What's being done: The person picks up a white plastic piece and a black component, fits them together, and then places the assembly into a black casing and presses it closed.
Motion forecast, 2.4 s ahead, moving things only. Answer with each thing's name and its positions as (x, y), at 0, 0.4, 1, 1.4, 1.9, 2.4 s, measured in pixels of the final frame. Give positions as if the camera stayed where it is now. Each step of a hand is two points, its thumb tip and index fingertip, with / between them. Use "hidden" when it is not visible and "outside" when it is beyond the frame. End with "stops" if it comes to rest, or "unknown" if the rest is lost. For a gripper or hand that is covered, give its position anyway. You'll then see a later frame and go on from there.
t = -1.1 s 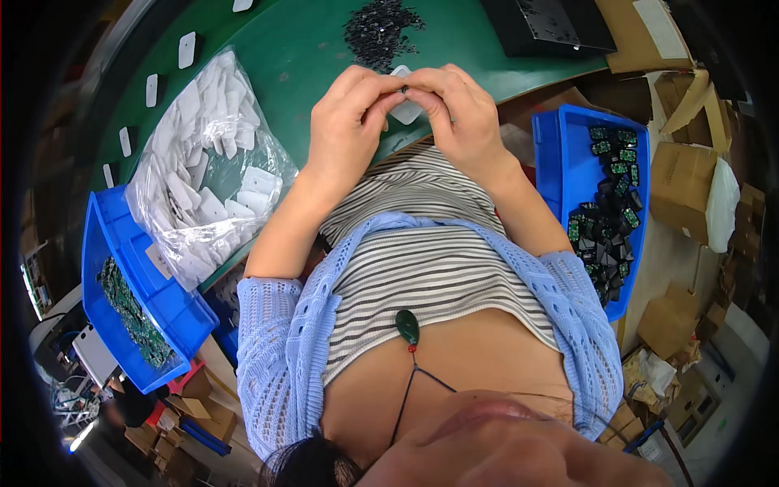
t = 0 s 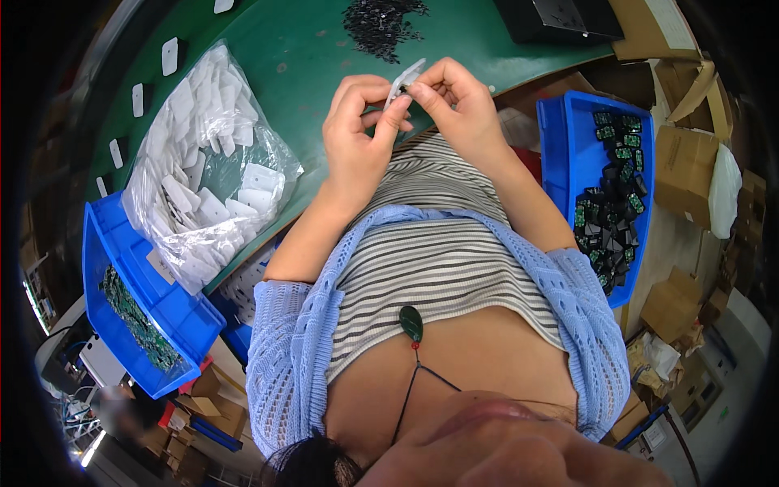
white plastic cover: (404, 83) (404, 95) (419, 99) (425, 99) (420, 101) (251, 101)
small black component: (403, 89) (403, 97) (416, 104) (420, 106) (409, 100) (251, 100)
left hand: (405, 96)/(396, 92) (395, 102)/(390, 101) (402, 102)/(401, 100) (411, 104)/(409, 101) (398, 109)/(401, 100) (245, 84)/(250, 75)
right hand: (411, 86)/(418, 89) (418, 96)/(437, 81) (422, 120)/(436, 103) (430, 115)/(442, 100) (427, 112)/(433, 96) (578, 211)/(578, 207)

